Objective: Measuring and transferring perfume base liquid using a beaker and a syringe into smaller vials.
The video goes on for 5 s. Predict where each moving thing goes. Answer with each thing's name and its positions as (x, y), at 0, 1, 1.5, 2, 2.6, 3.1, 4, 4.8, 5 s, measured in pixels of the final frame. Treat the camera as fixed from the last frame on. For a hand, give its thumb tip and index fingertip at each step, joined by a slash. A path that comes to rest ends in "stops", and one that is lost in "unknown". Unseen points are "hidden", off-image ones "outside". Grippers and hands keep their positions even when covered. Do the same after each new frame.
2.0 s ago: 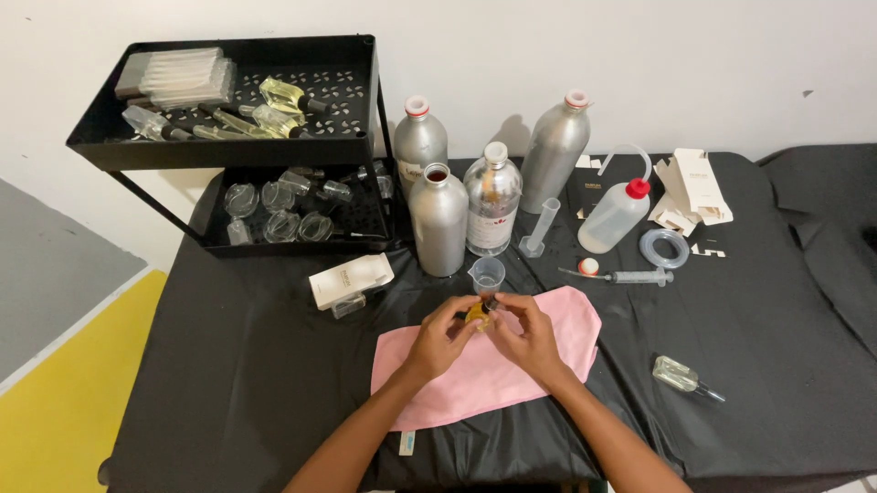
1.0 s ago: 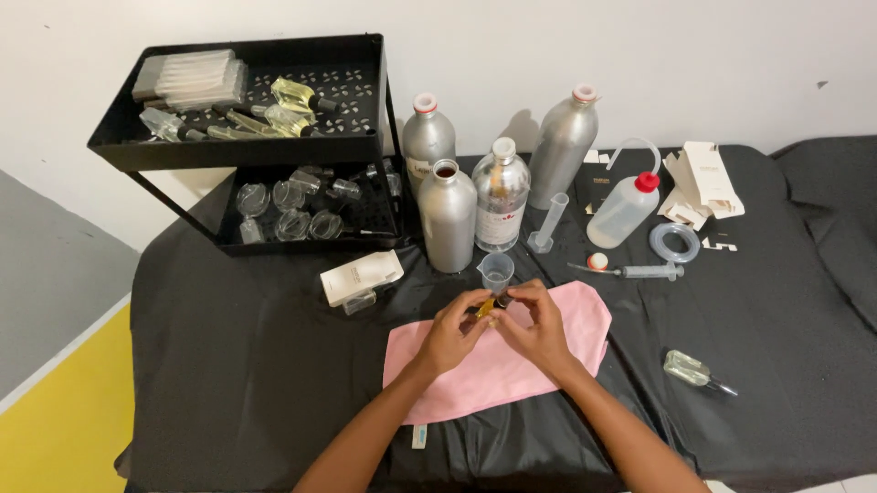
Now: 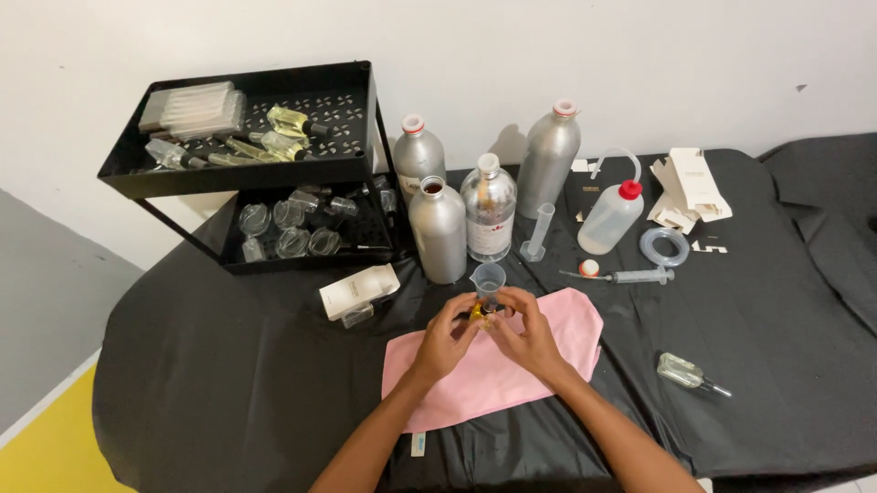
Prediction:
small bottle of yellow perfume: (480, 312) (478, 313) (407, 276) stops
empty clear glass vial: (358, 316) (358, 316) (358, 316) (358, 316) (360, 312) (432, 320) (467, 323) (472, 335) (471, 335)
black spray cap with dip tube: hidden hidden hidden hidden (379, 306) (459, 312) (497, 312) stops
left hand: (483, 322)/(475, 291) (485, 325)/(477, 293) (412, 279)/(405, 263) (406, 282)/(394, 266) (371, 320)/(361, 308) (453, 333)/(452, 310) (489, 330)/(482, 308) (477, 323)/(484, 313) (473, 320)/(482, 314)
right hand: (490, 317)/(501, 290) (491, 318)/(506, 286) (488, 320)/(505, 285) (483, 325)/(493, 292) (502, 311)/(507, 285) (498, 322)/(499, 296) (490, 320)/(497, 302) (497, 323)/(510, 275) (498, 319)/(511, 272)

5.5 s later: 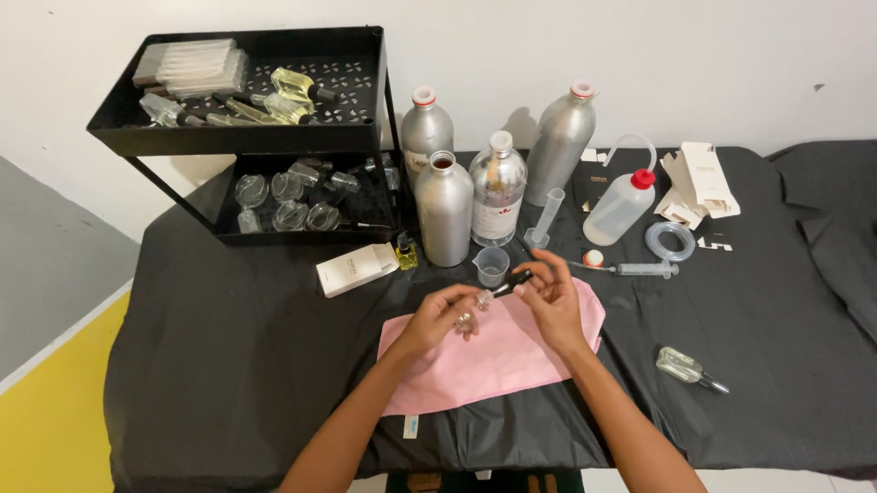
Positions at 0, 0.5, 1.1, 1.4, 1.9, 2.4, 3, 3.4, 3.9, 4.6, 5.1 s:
empty clear glass vial: (471, 314) (458, 295) (446, 302) (451, 307) (422, 287) (416, 287) (414, 311) (399, 295) (440, 297) stops
black spray cap with dip tube: (517, 279) (551, 268) (519, 287) (520, 283) (492, 314) (518, 316) (536, 285) (540, 290) (526, 293) (490, 321) (490, 321)
left hand: (471, 300)/(482, 294) (454, 292)/(464, 278) (472, 304)/(472, 290) (474, 315)/(476, 307) (438, 285)/(451, 288) (431, 289)/(434, 289) (417, 320)/(407, 318) (400, 309)/(389, 304) (461, 306)/(456, 298) (458, 292)/(435, 286) (462, 297)/(446, 287)
right hand: (517, 290)/(537, 251) (542, 272)/(552, 258) (511, 290)/(522, 282) (516, 284)/(524, 275) (481, 322)/(483, 312) (513, 315)/(511, 307) (528, 280)/(529, 273) (533, 285)/(532, 278) (525, 301)/(522, 280) (504, 295)/(499, 293) (602, 232)/(667, 213)

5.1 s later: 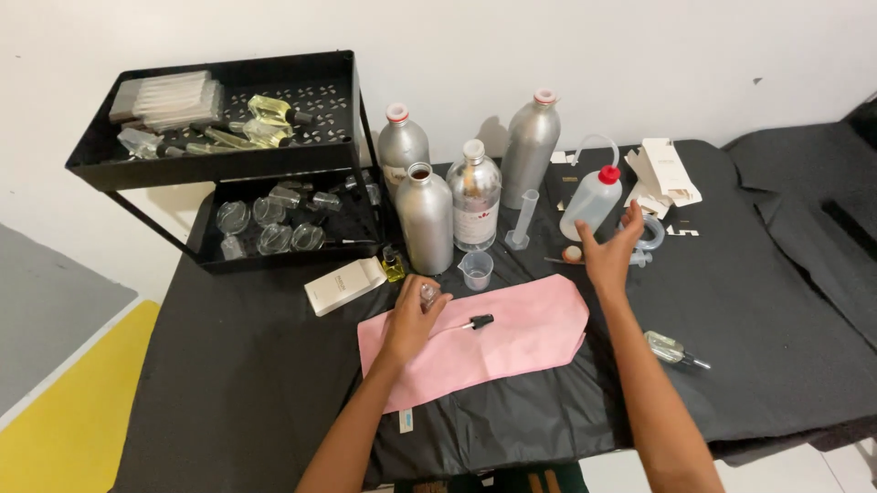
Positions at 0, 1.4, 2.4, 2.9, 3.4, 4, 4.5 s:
empty clear glass vial: (428, 296) (430, 296) (430, 295) (430, 295) (431, 296) (440, 308) (438, 314)
glass bottle of pale perfume: (667, 349) (654, 302) (652, 293) (632, 283) (587, 288) (401, 271) (392, 279)
left hand: (451, 300)/(435, 292) (454, 304)/(440, 292) (449, 299)/(440, 294) (453, 303)/(441, 292) (451, 302)/(440, 291) (455, 323)/(444, 305) (462, 322)/(443, 315)
right hand: (577, 227)/(634, 204) (652, 315)/(655, 292) (658, 306)/(661, 293) (625, 285)/(646, 278) (582, 297)/(589, 278) (408, 279)/(406, 257) (398, 288)/(383, 237)

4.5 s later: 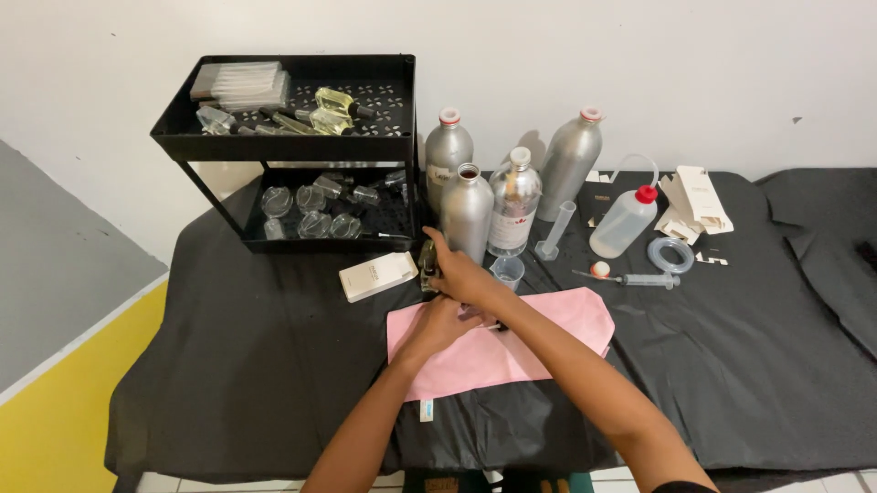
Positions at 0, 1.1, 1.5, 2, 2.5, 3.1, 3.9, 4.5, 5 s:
glass bottle of pale perfume: (430, 273) (386, 255) (368, 265) (347, 262) (314, 293) (375, 246) (381, 263) stops
white perfume carton: (378, 275) (378, 275) (378, 275) (344, 280) (306, 281) (318, 287) (311, 283) (371, 294) (751, 174)
left hand: (492, 322)/(472, 314) (488, 318)/(469, 305) (489, 320)/(473, 303) (487, 316)/(470, 299) (477, 314)/(463, 299) (479, 313)/(466, 300) (488, 317)/(485, 296) stops
right hand: (433, 282)/(424, 233) (388, 260)/(389, 238) (371, 259)/(376, 249) (356, 254)/(358, 244) (313, 288)/(316, 272) (378, 248)/(374, 231) (326, 311)/(324, 282) (391, 332)/(381, 289) (744, 202)/(762, 177)

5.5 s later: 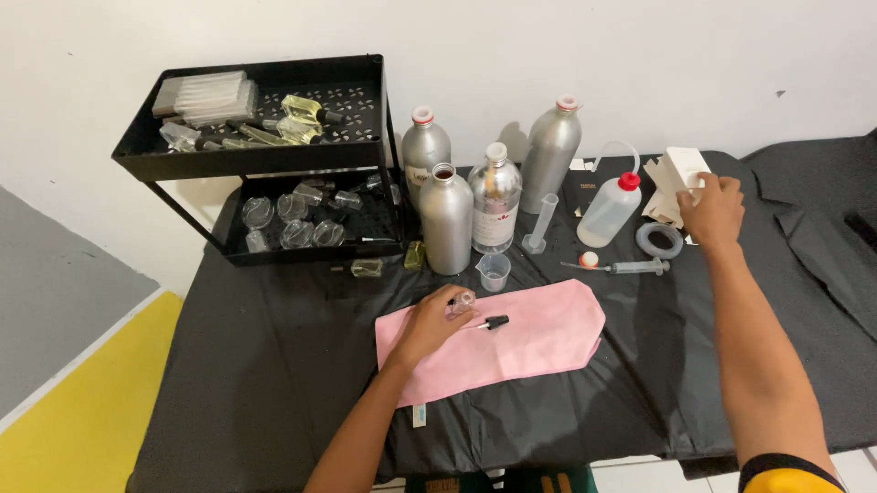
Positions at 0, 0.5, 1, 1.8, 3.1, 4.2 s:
empty clear glass vial: (460, 303) (458, 303) (451, 293) (443, 288) hidden (445, 289)
white perfume carton: (688, 173) (689, 175) (689, 175) (687, 166) (446, 323) (453, 329)
left hand: (476, 314)/(471, 300) (473, 316)/(469, 296) (462, 306)/(452, 288) (459, 297)/(439, 272) (450, 308)/(469, 306) (465, 336)/(477, 317)
right hand: (681, 193)/(701, 176) (637, 222)/(652, 212) (482, 290)/(491, 255) (670, 170)/(702, 148) (500, 307)/(494, 283) (462, 336)/(457, 309)

